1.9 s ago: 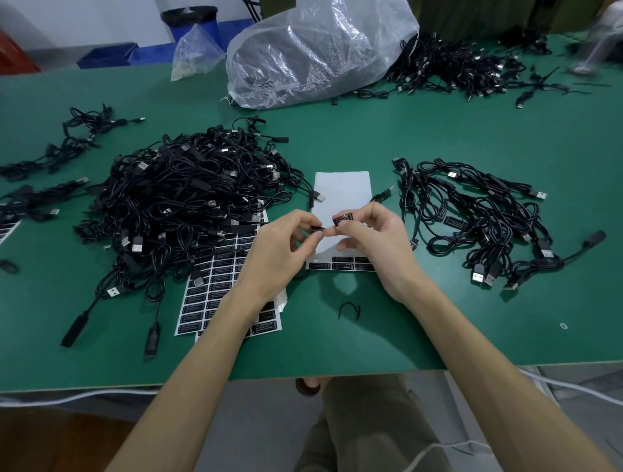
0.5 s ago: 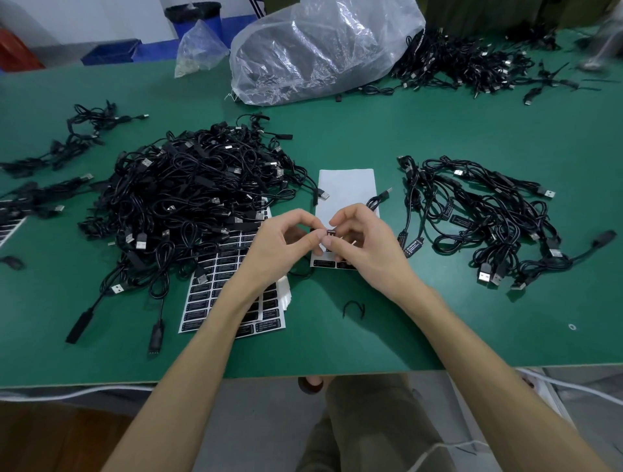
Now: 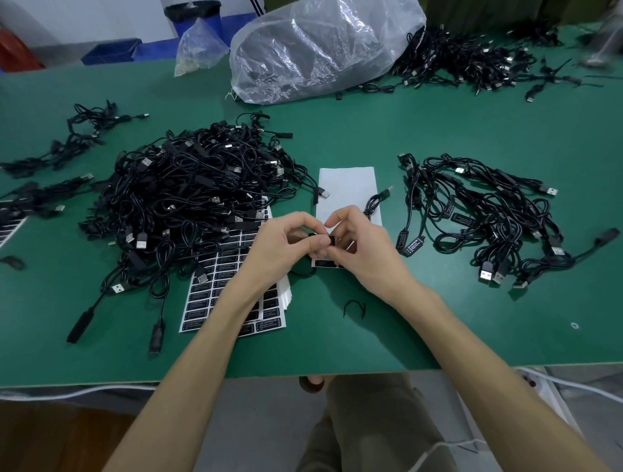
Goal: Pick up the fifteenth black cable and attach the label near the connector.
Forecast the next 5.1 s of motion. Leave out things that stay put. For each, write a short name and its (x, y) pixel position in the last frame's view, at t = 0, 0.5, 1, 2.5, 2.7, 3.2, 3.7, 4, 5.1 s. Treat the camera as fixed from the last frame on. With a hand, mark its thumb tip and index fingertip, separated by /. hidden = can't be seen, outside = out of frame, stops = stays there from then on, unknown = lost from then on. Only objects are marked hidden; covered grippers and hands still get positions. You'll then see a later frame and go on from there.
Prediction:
small black printed label: (330, 238) (321, 228) stops
left hand: (327, 241)/(323, 238) (314, 223)/(312, 223) (315, 224)/(314, 222) (321, 232)/(318, 218) (321, 233)/(320, 217) (321, 233)/(319, 217) (320, 235)/(318, 220) (322, 236)/(318, 221) (311, 228)/(311, 222)
right hand: (322, 248)/(328, 228) (330, 230)/(331, 233) (327, 233)/(332, 232) (333, 231)/(333, 233) stops

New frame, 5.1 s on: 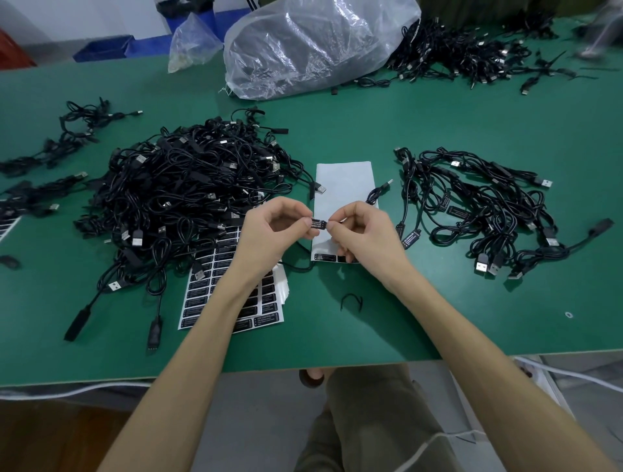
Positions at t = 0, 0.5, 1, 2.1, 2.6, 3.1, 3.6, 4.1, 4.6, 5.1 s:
left hand: (307, 223)/(307, 217) (308, 222)/(316, 213) (310, 224)/(317, 218) (322, 228)/(322, 211) (324, 231)/(319, 214) (324, 230)/(321, 217) (327, 230)/(323, 218) (327, 231)/(323, 223) (326, 231)/(320, 221) (322, 231)/(317, 213)
right hand: (330, 225)/(332, 225) (335, 221)/(329, 217) (327, 223)/(330, 221) (338, 211)/(333, 224) (339, 212)/(337, 226) (339, 215)/(340, 225) (338, 217)/(340, 225) (340, 223)/(342, 228) (340, 221)/(341, 228) (339, 212)/(338, 225)

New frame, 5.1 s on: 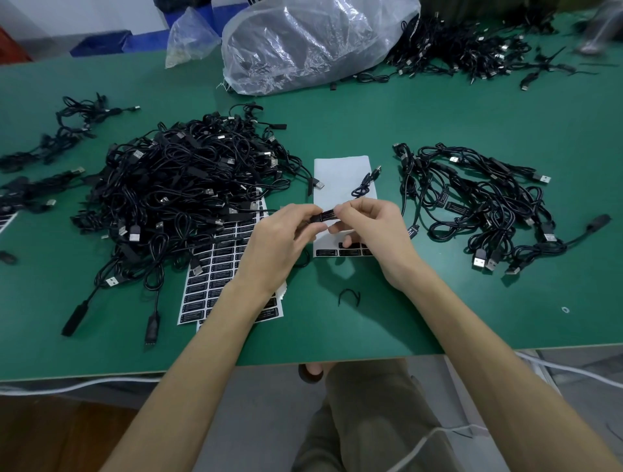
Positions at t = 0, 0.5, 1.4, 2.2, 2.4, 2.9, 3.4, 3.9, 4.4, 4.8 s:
black bundled USB cable: (362, 188) (364, 190) (364, 191) (363, 191) (364, 190) (363, 190) (364, 191) (369, 190) (371, 186) (390, 173)
small black printed label: (324, 216) (323, 215) (322, 218) (323, 216) (323, 216) (323, 219) (322, 221) (324, 221) (325, 219) (388, 202)
left hand: (320, 226)/(315, 209) (318, 224)/(315, 206) (319, 226)/(317, 207) (322, 225)/(316, 208) (322, 225)/(318, 207) (322, 225)/(318, 212) (326, 229)/(322, 213) (315, 221)/(317, 219) (310, 216)/(319, 217) (323, 225)/(319, 232)
right hand: (337, 208)/(336, 220) (334, 208)/(331, 218) (334, 211)/(333, 222) (334, 209)/(333, 220) (334, 210)/(332, 221) (333, 213)/(333, 221) (333, 218)/(339, 223) (331, 219)/(340, 210) (341, 214)/(336, 210) (406, 198)/(396, 187)

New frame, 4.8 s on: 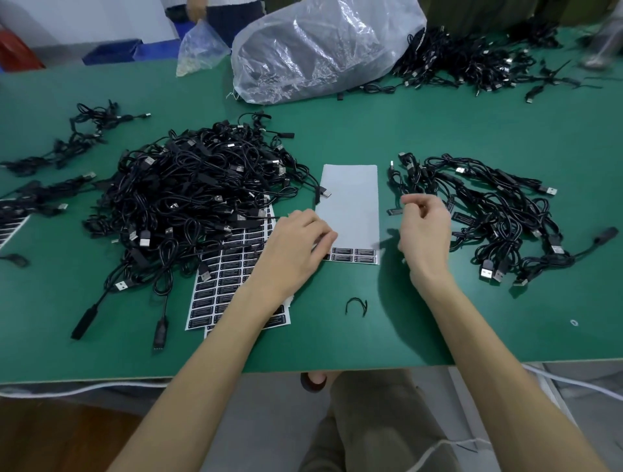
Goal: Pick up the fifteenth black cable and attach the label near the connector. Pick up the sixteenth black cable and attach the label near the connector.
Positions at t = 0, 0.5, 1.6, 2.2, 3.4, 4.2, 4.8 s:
black bundled USB cable: hidden (305, 181) (392, 194) (388, 193) (380, 192) (374, 195) (373, 195)
white backing sheet with few labels: (349, 213) (349, 213) (355, 204) (353, 204) (349, 202) (349, 202) (344, 201)
left hand: (330, 233)/(326, 240) (331, 191)/(303, 199) (345, 241)/(338, 221) (352, 239)/(346, 233) (336, 217)/(341, 218) (332, 212)/(336, 213) (331, 212)/(333, 212)
right hand: (413, 208)/(403, 197) (391, 203)/(387, 199) (378, 208)/(378, 203) (371, 215)/(371, 211) (358, 212)/(359, 214) (330, 244)/(333, 238) (330, 240)/(327, 237)

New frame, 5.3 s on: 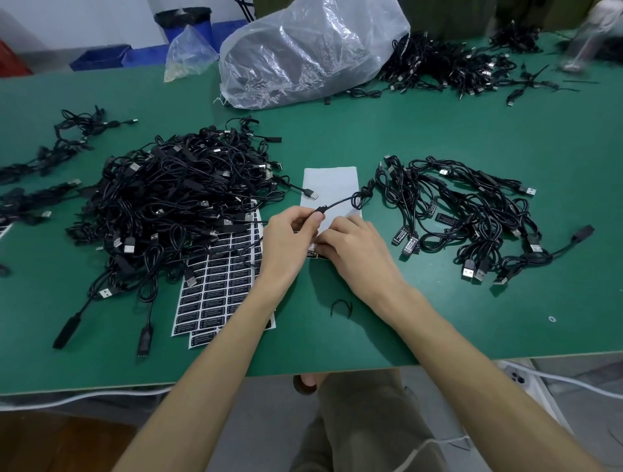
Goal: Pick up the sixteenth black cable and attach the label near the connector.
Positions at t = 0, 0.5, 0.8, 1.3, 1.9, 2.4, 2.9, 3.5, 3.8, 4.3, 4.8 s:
black bundled USB cable: (357, 199) (358, 199) (363, 199) (369, 196) (357, 218) (356, 217) (356, 215) (357, 216) (357, 217) (365, 206) (362, 219)
small black printed label: hidden hidden (348, 221) (345, 210) (341, 209) (339, 209) (339, 212) (338, 214) (333, 215) (330, 220) (339, 207)
left hand: (317, 217)/(320, 219) (318, 217)/(321, 221) (325, 221)/(331, 216) (331, 224)/(338, 209) (329, 225)/(329, 221) (332, 227)/(333, 218) (330, 219)/(328, 220) (328, 222)/(327, 223) (325, 220)/(325, 220) (323, 220)/(325, 221) (333, 225)/(330, 206)
right hand: (317, 241)/(319, 241) (320, 242)/(323, 244) (350, 211)/(350, 216) (346, 212)/(351, 209) (342, 215)/(348, 208) (338, 215)/(345, 207) (337, 216)/(343, 214) (338, 217)/(342, 217) (341, 212)/(341, 215) (338, 220)/(338, 219) (348, 211)/(348, 210)

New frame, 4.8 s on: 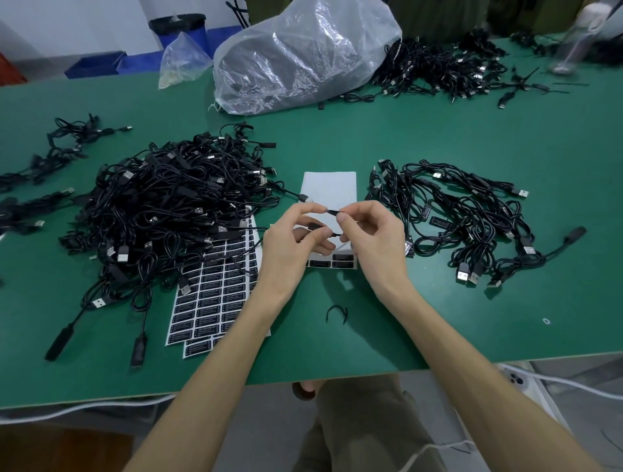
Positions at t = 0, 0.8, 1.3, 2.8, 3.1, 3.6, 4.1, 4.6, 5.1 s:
black bundled USB cable: (356, 224) (369, 199) (368, 200) (365, 200) (365, 200) (364, 201) (363, 200) (356, 215) (367, 207)
small black printed label: (333, 212) (330, 212) (331, 216) (327, 220) (326, 221) (326, 223) (325, 222) (312, 218) (320, 224)
left hand: (327, 230)/(324, 211) (325, 228)/(324, 217) (330, 233)/(320, 221) (327, 230)/(319, 217) (326, 231)/(320, 219) (327, 230)/(324, 217) (329, 231)/(327, 217) (298, 214)/(304, 210) (311, 217)/(311, 213)
right hand: (342, 216)/(342, 215) (339, 217)/(341, 217) (340, 222)/(344, 222) (336, 223)/(339, 222) (336, 223)/(339, 223) (335, 224)/(340, 225) (335, 224)/(338, 227) (343, 219)/(346, 212) (334, 220)/(325, 230)

